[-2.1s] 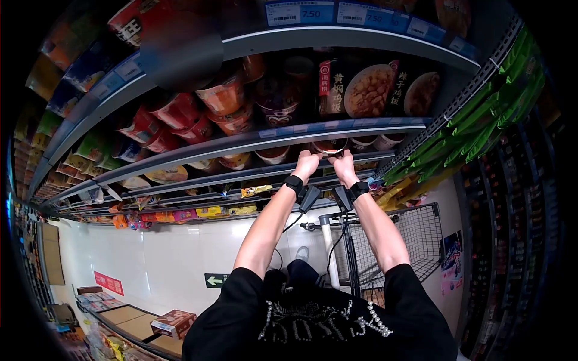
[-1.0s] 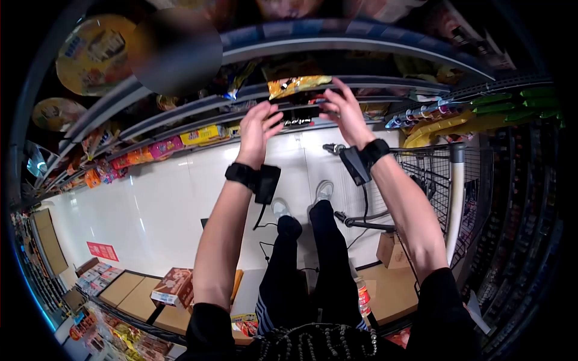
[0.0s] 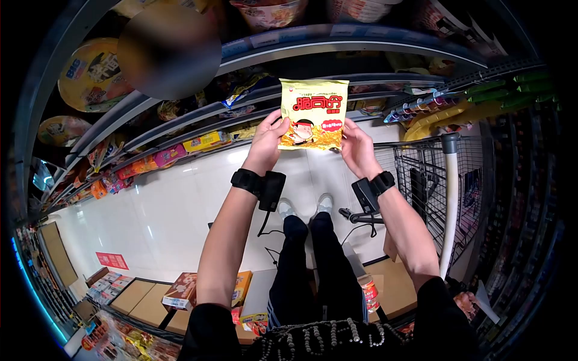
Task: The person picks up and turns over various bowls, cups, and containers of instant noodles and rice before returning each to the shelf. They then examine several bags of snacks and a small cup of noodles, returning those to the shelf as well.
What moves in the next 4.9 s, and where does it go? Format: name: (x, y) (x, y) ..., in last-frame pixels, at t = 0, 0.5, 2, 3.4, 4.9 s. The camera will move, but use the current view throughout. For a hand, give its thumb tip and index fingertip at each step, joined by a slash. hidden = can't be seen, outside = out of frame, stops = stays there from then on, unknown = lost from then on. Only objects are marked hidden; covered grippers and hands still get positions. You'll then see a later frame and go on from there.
pale yellow crispy noodle snack bag: (312, 115) (338, 103) (378, 61) stops
pale yellow crispy noodle snack bag: hidden hidden hidden (416, 67) (423, 119)
left hand: (287, 115)/(290, 108) (313, 105)/(316, 97) (355, 50)/(350, 46) (401, 71)/(394, 67) (395, 101)/(399, 107)
right hand: (345, 125)/(333, 114) (379, 92)/(368, 82) (398, 54)/(397, 49) (419, 73)/(415, 78) (441, 114)/(427, 106)

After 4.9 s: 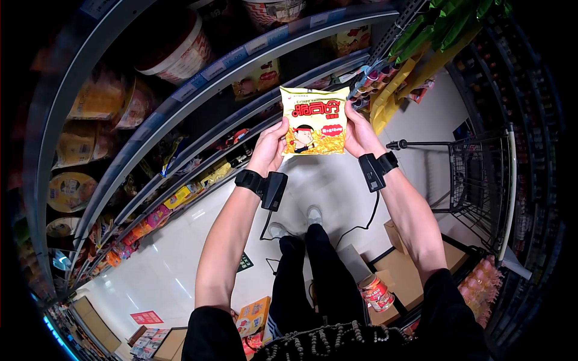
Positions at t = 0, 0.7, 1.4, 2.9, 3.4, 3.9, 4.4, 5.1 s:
pale yellow crispy noodle snack bag: (314, 121) (302, 123) (262, 82) (260, 77) stops
blue raccoon snack bag: (173, 153) (173, 153) (173, 153) (163, 163) (166, 179) (162, 199) (166, 196) (153, 171)
left hand: (285, 115)/(299, 115) (283, 122)/(288, 120) (240, 83)/(238, 81) (153, 172)/(162, 170) (165, 190)/(167, 185) (153, 204)/(159, 196) (156, 200)/(163, 194) (147, 175)/(149, 172)
right hand: (349, 99)/(330, 98) (334, 99)/(317, 100) (279, 78)/(281, 80) (167, 158)/(169, 162) (169, 171)/(171, 169) (160, 187)/(160, 186) (165, 179)/(165, 181) (159, 161)/(163, 150)

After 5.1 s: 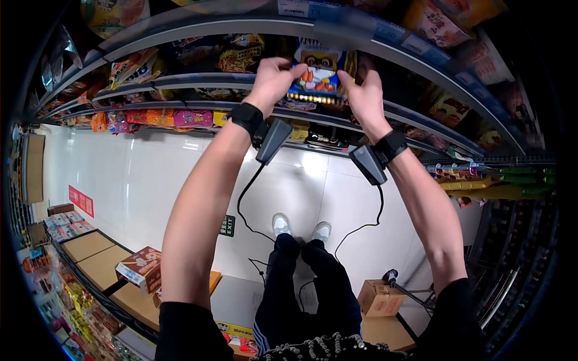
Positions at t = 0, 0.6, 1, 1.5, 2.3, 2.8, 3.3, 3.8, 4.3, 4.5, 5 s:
blue raccoon snack bag: (319, 72) (322, 46) (316, 53) stops
purple and yellow noodle bag: (241, 54) (241, 54) (241, 54) (241, 54) (286, 98) (357, 322) outside (130, 318) (100, 252) (90, 249) (134, 185)
left hand: (303, 67)/(301, 68) (318, 54)/(321, 46) (295, 71)/(295, 71) (220, 69)/(224, 64) (252, 83)/(264, 93) (307, 287)/(327, 275) (235, 360)/(266, 350) (102, 259)/(117, 261) (92, 220)/(104, 219) (85, 223)/(98, 221) (134, 181)/(144, 164)
right hand: (342, 73)/(349, 68) (343, 48)/(348, 44) (345, 66)/(348, 54) (290, 67)/(292, 68) (311, 123)/(306, 116) (408, 333)/(390, 310) outside outside/(174, 321) (129, 284)/(133, 256) (119, 280)/(122, 254) (148, 204)/(166, 185)

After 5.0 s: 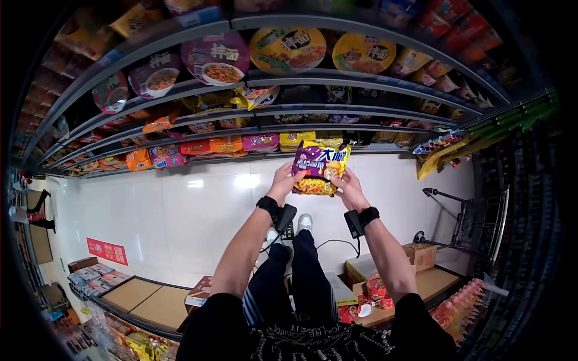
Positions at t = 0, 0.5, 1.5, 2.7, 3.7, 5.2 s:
purple and yellow noodle bag: (319, 168) (310, 92) (298, 92) stops
blue raccoon snack bag: (338, 95) (338, 95) (339, 94) (352, 131) (371, 161) (380, 93)
left hand: (305, 170)/(301, 161) (292, 97)/(290, 95) (332, 104)/(331, 99) (340, 123)/(342, 127) (354, 144)/(359, 146) (367, 97)/(362, 93)
right hand: (332, 176)/(334, 165) (323, 96)/(325, 91) (347, 99)/(348, 100) (368, 129)/(358, 125) (386, 157)/(379, 153) (377, 106)/(380, 105)

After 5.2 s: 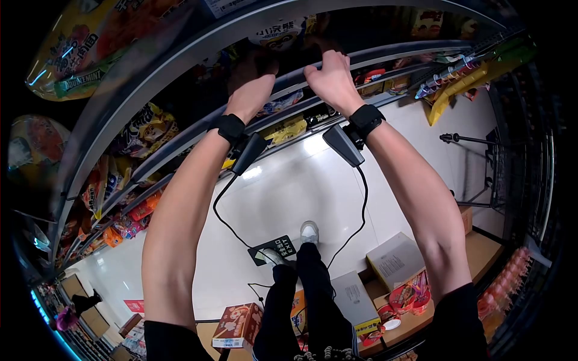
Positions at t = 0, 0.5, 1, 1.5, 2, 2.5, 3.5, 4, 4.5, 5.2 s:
blue raccoon snack bag: (282, 38) (270, 45) (270, 45) (270, 45) hidden hidden hidden hidden hidden hidden
orange BIG noodle bag: (84, 230) (84, 230) (84, 230) (84, 230) (84, 230) (84, 230) (84, 230) (84, 229) (79, 247) (98, 267)
left hand: (274, 58)/(267, 52) (271, 69)/(266, 57) (240, 137)/(240, 127) (205, 293)/(208, 277) (143, 329)/(145, 319) (143, 332)/(146, 323) (108, 283)/(111, 273) (86, 242)/(79, 228) (72, 244)/(74, 237) (88, 258)/(95, 259)
right hand: (310, 64)/(320, 56) (310, 72)/(317, 60) (362, 130)/(364, 105) (373, 284)/(367, 261) (248, 352)/(247, 331) outside/(210, 354) (131, 274)/(131, 267) (92, 227)/(83, 215) (78, 243)/(80, 236) (93, 261)/(97, 256)

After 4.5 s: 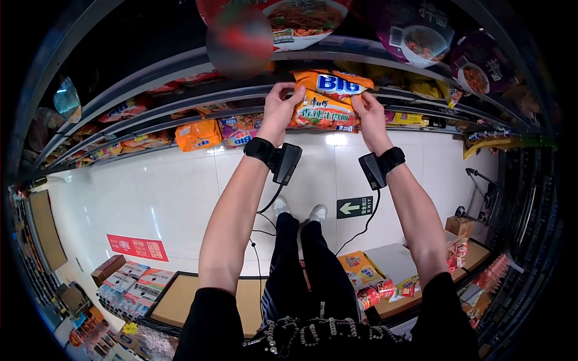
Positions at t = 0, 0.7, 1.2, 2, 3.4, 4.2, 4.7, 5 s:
orange BIG noodle bag: (327, 99) (331, 146) (330, 148) (310, 70) (319, 70) stops
yellow BIG tomato beef noodle bag: (388, 75) (388, 75) (388, 75) (388, 75) (386, 76) (384, 85) (391, 112) (402, 121)
left hand: (303, 86)/(297, 82) (297, 125)/(308, 133) (295, 126)/(305, 131) (284, 67)/(281, 62) (375, 92)/(373, 84) (378, 68)/(377, 72) (385, 115)/(381, 109) (397, 136)/(390, 122)
right hand: (352, 95)/(350, 90) (367, 130)/(354, 128) (364, 132)/(352, 128) (332, 72)/(340, 64) (388, 82)/(377, 86) (398, 90)/(393, 85) (412, 129)/(408, 123) (418, 136)/(410, 128)

